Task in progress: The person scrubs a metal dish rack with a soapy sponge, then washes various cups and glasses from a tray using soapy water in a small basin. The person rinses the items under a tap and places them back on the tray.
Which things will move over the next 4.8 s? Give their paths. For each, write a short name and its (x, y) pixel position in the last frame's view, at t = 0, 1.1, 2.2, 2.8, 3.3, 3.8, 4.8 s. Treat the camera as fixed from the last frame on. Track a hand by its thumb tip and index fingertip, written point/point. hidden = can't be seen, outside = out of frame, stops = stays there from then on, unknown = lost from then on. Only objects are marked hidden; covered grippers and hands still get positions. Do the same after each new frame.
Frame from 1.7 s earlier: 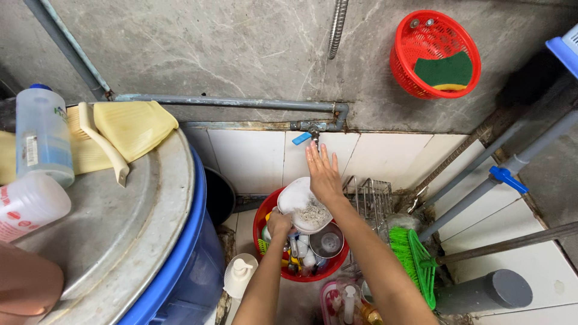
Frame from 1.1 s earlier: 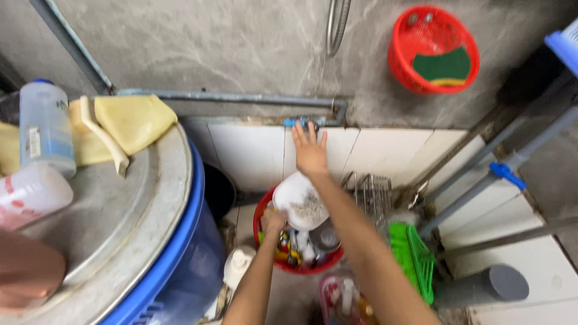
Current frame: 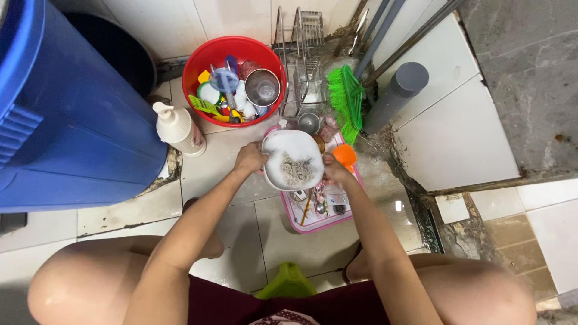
white square bowl: (292, 160) (264, 121) (285, 139) (290, 143) (294, 147) (296, 148) (312, 153)
small white printed packet: hidden hidden hidden (348, 199) (344, 192) (347, 191) (437, 221)
left hand: (266, 155)/(266, 145) (240, 132)/(233, 118) (263, 151)/(256, 140) (267, 156)/(263, 144) (270, 161)/(267, 149) (273, 162)/(272, 151) (285, 160)/(284, 149)
right hand: (314, 164)/(316, 164) (307, 126)/(301, 126) (331, 187)/(333, 188) (340, 198)/(339, 196) (345, 191)/(340, 188) (349, 189)/(343, 187) (434, 221)/(435, 221)

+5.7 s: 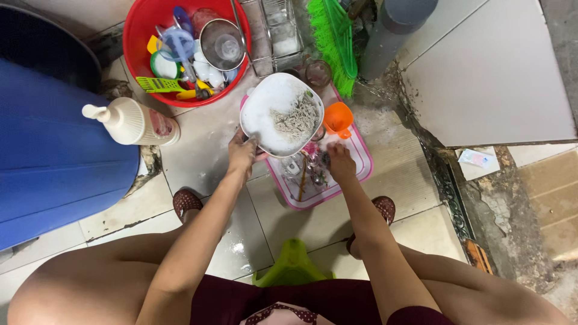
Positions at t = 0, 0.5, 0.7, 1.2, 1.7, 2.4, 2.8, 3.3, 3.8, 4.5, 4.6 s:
white square bowl: (281, 115) (276, 122) (273, 124) (267, 124) (265, 142) (233, 122) (222, 101) (230, 94) (259, 83) (305, 70) (310, 73)
small dark round cap: (327, 159) (338, 158) (341, 157) (335, 162) stops
left hand: (256, 139)/(250, 124) (251, 148)/(244, 131) (248, 151)/(241, 134) (242, 149)/(232, 133) (237, 155)/(226, 136) (200, 143)/(189, 126) (195, 123)/(185, 105) (200, 115)/(183, 96) (228, 95)/(217, 76) (278, 90)/(258, 67) (283, 93)/(264, 66)
right hand: (331, 164)/(329, 149) (338, 161)/(336, 154) (347, 156)/(345, 154) (340, 153)/(340, 153) (308, 152)/(305, 153) (276, 131)/(273, 131) (279, 111)/(276, 111) (277, 96)/(272, 97) (304, 76)/(301, 79) (347, 76)/(342, 81) (350, 83)/(347, 89)

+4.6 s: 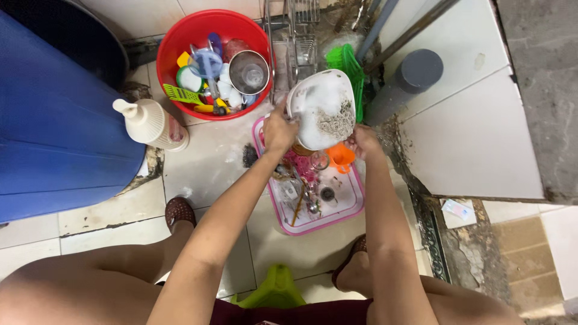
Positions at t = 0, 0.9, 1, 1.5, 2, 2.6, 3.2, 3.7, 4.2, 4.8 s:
white square bowl: (322, 109) (297, 88) (292, 99) (256, 145) (195, 158) (172, 160) (163, 153) (150, 144) (137, 142) (151, 138)
grey mesh scrubbing cloth: (335, 121) (335, 121) (335, 121) (270, 141) (218, 132) (201, 152) (176, 159) (149, 143) stops
left hand: (298, 122)/(284, 96) (279, 112)/(270, 105) (277, 121)/(270, 113) (236, 158)/(237, 148) (179, 179)/(177, 164) (161, 183)/(159, 168) (153, 178)/(148, 165) (140, 163)/(136, 156) (129, 155)/(124, 148) (141, 160)/(134, 147)
right hand: (353, 124)/(349, 129) (330, 94)/(336, 77) (328, 90)/(331, 75) (271, 161)/(247, 136) (202, 129)/(207, 124) (194, 158)/(184, 141) (162, 150)/(175, 142) (115, 113)/(92, 111) (110, 121)/(114, 114) (154, 145)/(151, 128)

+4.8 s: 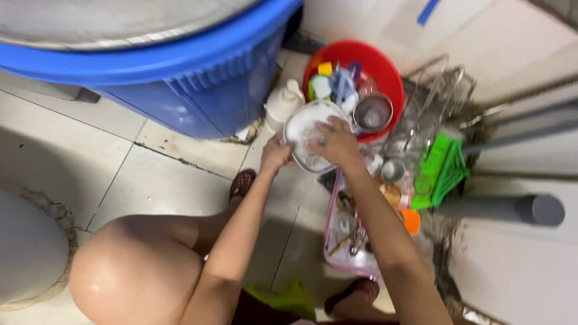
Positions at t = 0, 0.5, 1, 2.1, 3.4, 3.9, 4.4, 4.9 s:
white square bowl: (314, 136) (344, 186) (347, 208) (308, 220) (311, 211) stops
grey mesh scrubbing cloth: (315, 141) (337, 181) (339, 206) (322, 233) (328, 246) (345, 205) (338, 209) (332, 213)
round blender blade base: (346, 200) (346, 200) (346, 200) (346, 200) (349, 214) (331, 208) (328, 205) (327, 201)
left hand: (291, 146)/(285, 130) (312, 189)/(313, 178) (315, 209)/(316, 195) (286, 212)/(284, 201) (350, 219)/(352, 212) (329, 205)/(341, 193) (327, 192)/(338, 191) (319, 190)/(333, 193)
right hand: (313, 143)/(319, 128) (324, 185)/(319, 175) (327, 213)/(323, 201) (328, 240)/(336, 227) (327, 243)/(326, 240) (340, 217)/(345, 207) (332, 222)/(334, 212) (327, 226)/(327, 214)

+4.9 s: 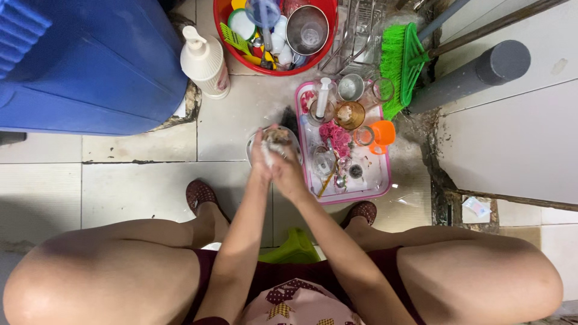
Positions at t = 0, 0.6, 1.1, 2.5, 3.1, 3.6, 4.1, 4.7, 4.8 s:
grey mesh scrubbing cloth: (274, 149) (277, 148) (293, 142) (289, 137) (285, 154) (283, 156) (302, 136) (289, 133) (302, 126)
round blender blade base: (277, 140) (277, 143) (273, 138) (283, 138) (276, 136) (269, 140) (277, 133) (281, 126) (289, 133)
left hand: (261, 132)/(278, 129) (268, 133)/(277, 127) (261, 131)/(268, 114) (278, 131)/(283, 118) (268, 131)/(272, 119) (257, 130)/(267, 123) (275, 131)/(280, 127) (280, 133)/(286, 122) (287, 135)/(292, 123)
right hand: (276, 164)/(269, 152) (278, 164)/(272, 152) (295, 144)/(294, 134) (287, 142)/(283, 135) (286, 152)/(282, 147) (285, 146)/(290, 141) (306, 127)/(308, 120) (291, 129)/(293, 128) (299, 124)/(302, 123)

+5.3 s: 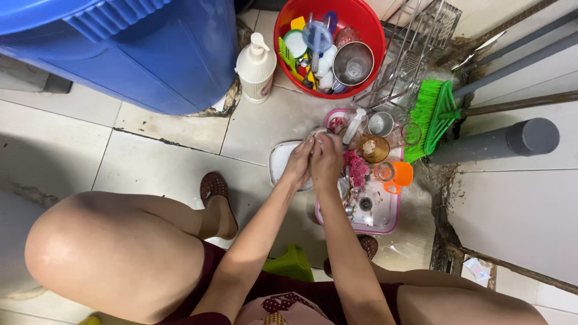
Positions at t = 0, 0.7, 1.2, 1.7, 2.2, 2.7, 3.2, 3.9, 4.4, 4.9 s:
grey mesh scrubbing cloth: (322, 136) (321, 147) (314, 155) (316, 152) (306, 165) (320, 135) (310, 159) (309, 140) (309, 146) (329, 146)
round blender blade base: (318, 142) (308, 137) (302, 136) (307, 142) (300, 136) (315, 146) (307, 141) (307, 147) (306, 150) (305, 143)
left hand: (308, 137)/(320, 135) (299, 135)/(307, 133) (296, 132)/(304, 133) (303, 138)/(308, 136) (294, 136)/(299, 132) (314, 146)/(320, 144) (303, 143)/(304, 128) (310, 150)/(313, 144) (309, 155)/(311, 137) (299, 140)/(307, 133)
right hand: (316, 143)/(317, 136) (335, 136)/(334, 134) (322, 149)/(324, 141) (319, 148)/(319, 143) (305, 158)/(303, 154) (320, 140)/(319, 135) (315, 156)/(316, 154) (310, 151)/(311, 146) (307, 155)/(309, 148) (340, 129)/(337, 128)

